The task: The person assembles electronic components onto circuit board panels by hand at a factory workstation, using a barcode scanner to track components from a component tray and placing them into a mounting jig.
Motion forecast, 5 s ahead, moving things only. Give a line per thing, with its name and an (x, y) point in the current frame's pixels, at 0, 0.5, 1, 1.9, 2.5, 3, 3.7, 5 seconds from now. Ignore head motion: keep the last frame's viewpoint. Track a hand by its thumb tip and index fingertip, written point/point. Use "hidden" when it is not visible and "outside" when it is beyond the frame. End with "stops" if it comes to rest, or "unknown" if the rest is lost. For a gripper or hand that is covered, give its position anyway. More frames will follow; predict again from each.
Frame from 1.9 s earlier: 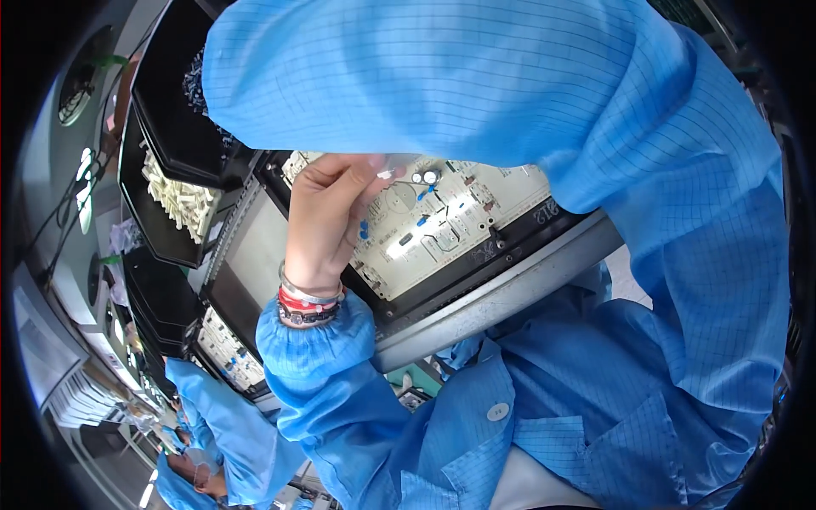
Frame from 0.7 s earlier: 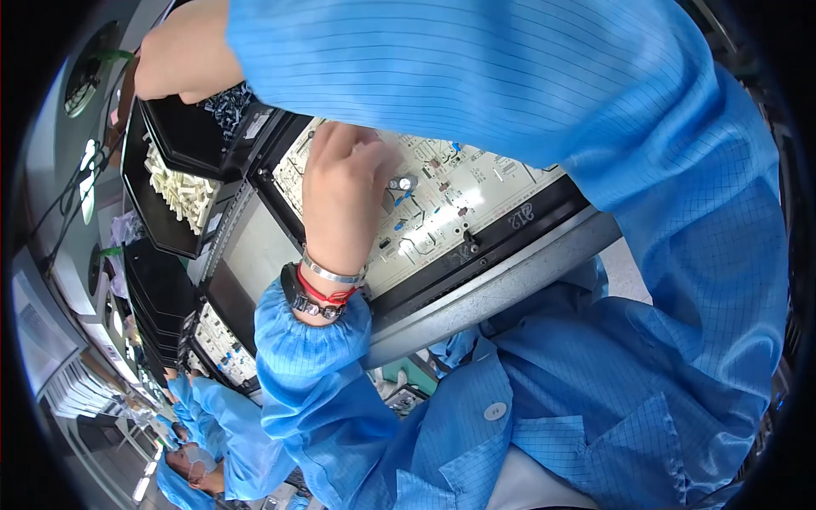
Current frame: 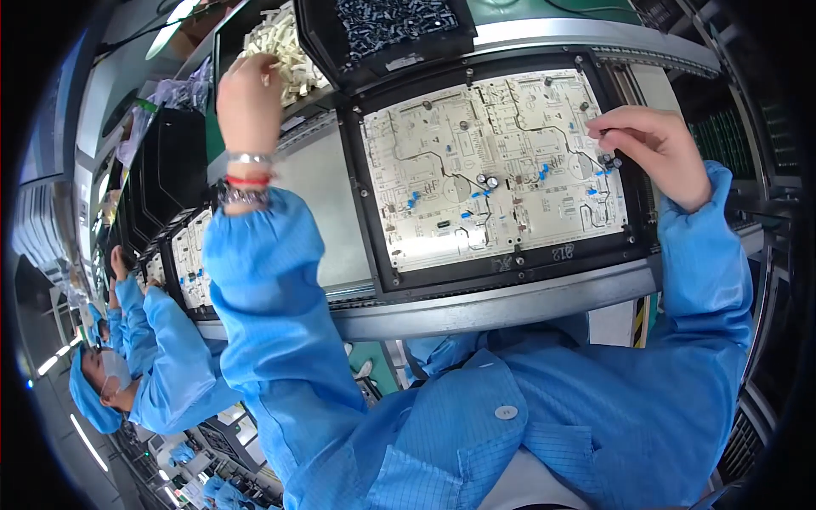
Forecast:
white circuit board panel: (485, 166) (485, 166) (485, 166) (506, 174) (470, 169) (470, 169) (432, 169) (425, 85)
black mounting jig: (485, 172) (485, 172) (485, 172) (514, 180) (474, 175) (474, 175) (434, 176) (431, 92)
small white connector: hidden hidden (334, 87) (585, 131) (554, 131) hidden hidden hidden
left hand: (284, 66)/(284, 59) (281, 74)/(276, 78) (317, 96)/(331, 70) (585, 141)/(588, 124) (564, 144)/(566, 120) (562, 143)/(563, 136) (402, 353)/(397, 333) (493, 505)/outside
right hand: (612, 144)/(593, 128) (578, 193)/(575, 184) (568, 204)/(570, 197) (667, 101)/(658, 88) (655, 110)/(648, 99) (638, 106)/(631, 95) (554, 114)/(548, 101) (528, 48)/(568, 56)

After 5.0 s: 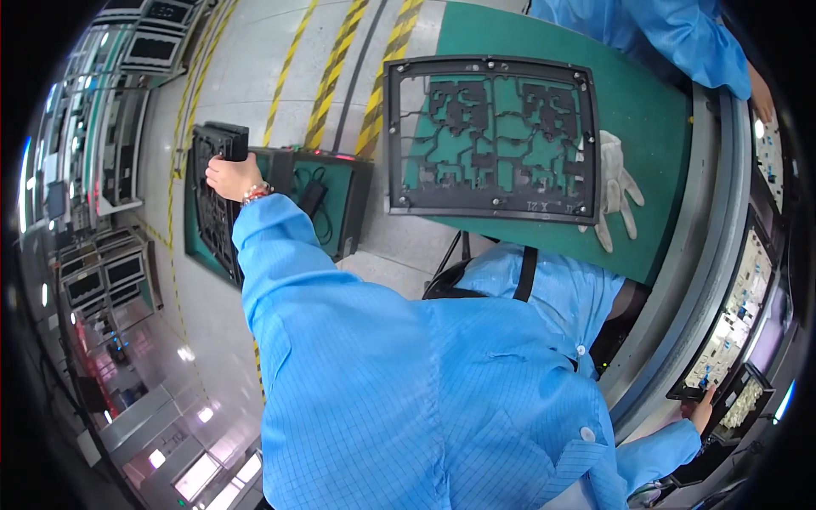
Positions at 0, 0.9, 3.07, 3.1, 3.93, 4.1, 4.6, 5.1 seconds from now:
white circuit board panel: (737, 312) (739, 289) (733, 220) stops
black mounting jig: (733, 312) (735, 291) (733, 221) stops
black mounting jig: (214, 198) (244, 209) (511, 137) (512, 139) (639, 197) (658, 303) (614, 387) (613, 370)
black mounting jig: (231, 198) (262, 214) (490, 149) (490, 149) (490, 149) hidden hidden hidden
left hand: (246, 157)/(224, 163) (300, 204)/(270, 188) (436, 49)/(424, 33) (439, 52)/(426, 38) (485, 17)/(528, 27) (687, 147)/(678, 145) (689, 350)/(683, 339) (692, 318)/(684, 308)
right hand: (715, 384)/(690, 402) (715, 376)/(698, 378) (655, 326)/(672, 296) (642, 308)/(661, 282) (648, 339)/(654, 329) (612, 421)/(617, 414) (549, 453)/(546, 449) (549, 435)/(546, 432)

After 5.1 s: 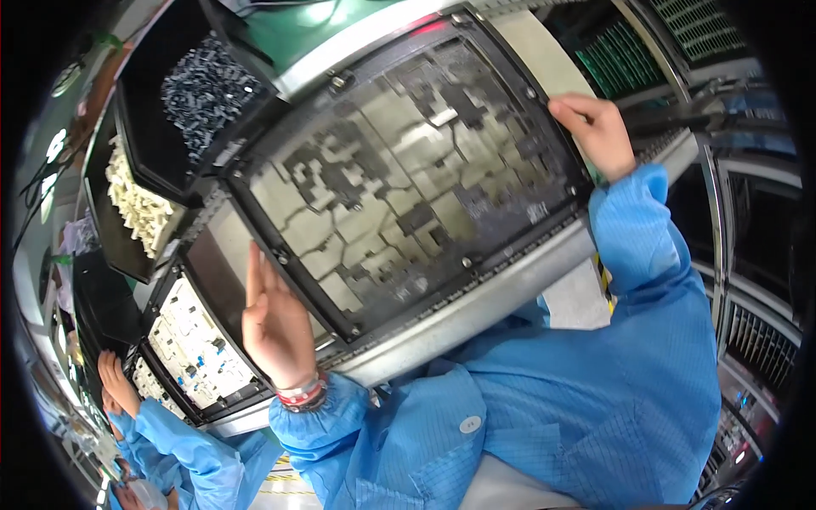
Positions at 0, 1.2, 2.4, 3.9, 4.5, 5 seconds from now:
black mounting jig: (402, 178) (376, 193) stops
white circuit board panel: hidden (635, 171) (672, 200) outside (491, 172) (423, 144)
left hand: (257, 301)/(259, 245) (243, 317)/(234, 274) (281, 290)/(276, 255) (294, 280)/(295, 251) (347, 317)/(329, 258) (318, 307)/(298, 271)
right hand: (551, 111)/(547, 107) (623, 198)/(617, 195) (675, 320)/(675, 285) (572, 84)/(548, 45) (656, 127)/(591, 96) (555, 129)/(544, 59)

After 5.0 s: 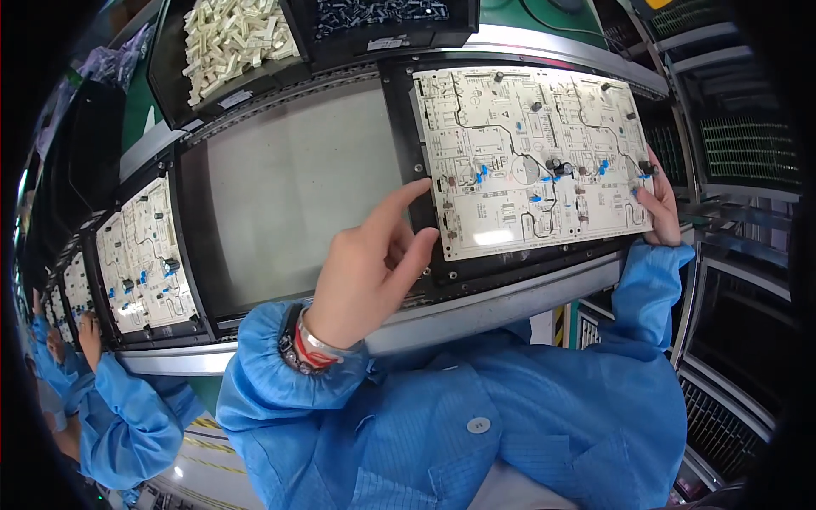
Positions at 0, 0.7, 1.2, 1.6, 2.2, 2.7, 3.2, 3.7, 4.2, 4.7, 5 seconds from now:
white circuit board panel: (535, 159) (513, 162) (519, 169) stops
left hand: (430, 243)/(423, 195) (437, 288)/(461, 251) (411, 294)/(440, 254) (413, 281)/(436, 254) (411, 236)/(434, 212) (376, 116)/(389, 82) (380, 121)/(409, 86) (379, 120)/(407, 101) (382, 117)/(408, 106) (362, 151)/(347, 113) (448, 180)/(433, 116)
right hand: (636, 192)/(637, 146) (602, 193)/(612, 145) (563, 256)/(552, 240) (555, 237)/(548, 228) (617, 239)/(607, 220) (620, 221)/(612, 202) (508, 82)/(508, 66) (554, 87)/(554, 73) (578, 83)/(583, 87) (601, 56)/(589, 35) (438, 13)/(437, 1)

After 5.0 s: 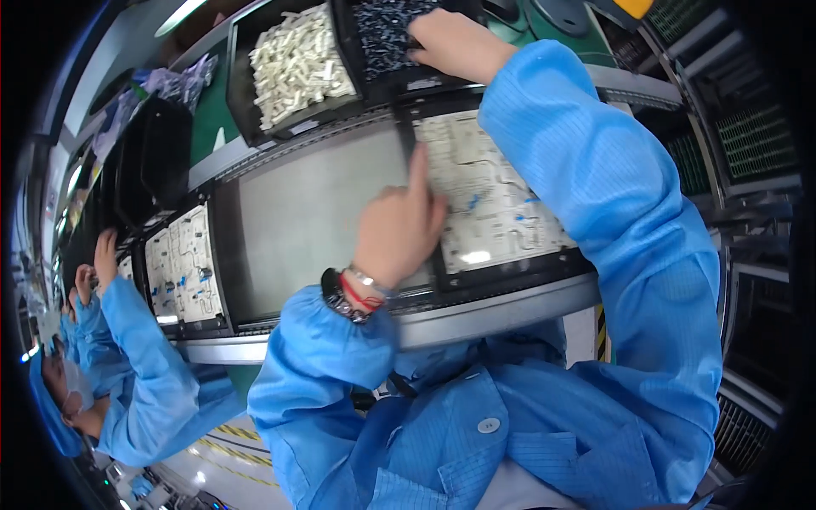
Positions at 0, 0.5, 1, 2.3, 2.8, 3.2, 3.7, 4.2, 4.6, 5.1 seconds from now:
small white connector: hidden hidden (305, 80) (512, 173) hidden hidden hidden hidden hidden hidden
left hand: (437, 204)/(417, 147) (298, 100)/(304, 85) (313, 85)/(313, 68) (517, 181)/(517, 161) (511, 180)/(511, 151) (508, 178)/(508, 150) (507, 180)/(519, 171) (303, 90)/(314, 79) (318, 98)/(315, 94) (313, 85)/(319, 78)
right hand: (415, 54)/(415, 43) (449, 44)/(440, 43) (519, 224)/(513, 219) (516, 42)/(509, 45) (542, 52)/(534, 54) (563, 53)/(554, 54) (591, 160)/(583, 150) (572, 222)/(572, 213) (569, 225)/(567, 212) (624, 176)/(620, 160)

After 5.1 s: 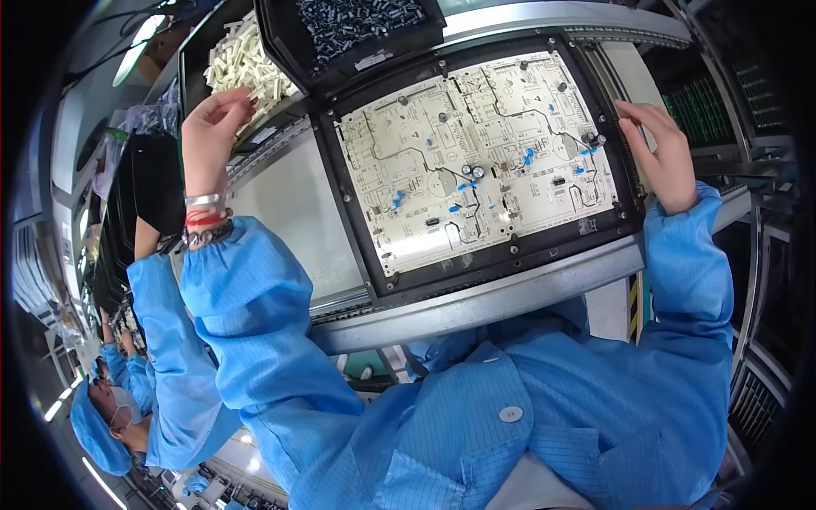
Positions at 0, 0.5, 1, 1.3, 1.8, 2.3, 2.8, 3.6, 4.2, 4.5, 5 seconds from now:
black mounting jig: (474, 166) (497, 160) (522, 140) (518, 139) (518, 139) (518, 139) (518, 139) (487, 161) (472, 166) (473, 174) (475, 177)
black mounting jig: hidden hidden hidden hidden hidden hidden hidden (470, 449) (475, 417) (478, 417) (561, 435)
white circuit board panel: (474, 159) (497, 154) (517, 134) (515, 133) (515, 133) (515, 133) (515, 133) (485, 153) (468, 159) (469, 168) (471, 170)
small white connector: (252, 98) (417, 150) (599, 135) (567, 120) (565, 114) hidden hidden hidden hidden hidden hidden
left hand: (241, 101)/(247, 89) (407, 140)/(424, 140) (596, 123)/(606, 129) (566, 105)/(570, 111) (561, 114)/(559, 103) (549, 127)/(551, 105) (554, 123)/(563, 106) (312, 428)/(276, 407) (403, 431)/(394, 428) (408, 433)/(399, 434) (529, 501)/(495, 509)
right hand: (625, 128)/(618, 109) (608, 142)/(601, 113) (615, 123)/(593, 92) (616, 130)/(594, 96) (615, 141)/(596, 103) (615, 144)/(595, 105) (613, 144)/(594, 106) (596, 141)/(579, 111) (573, 95)/(547, 87) (593, 87)/(564, 70) (597, 105)/(569, 93)

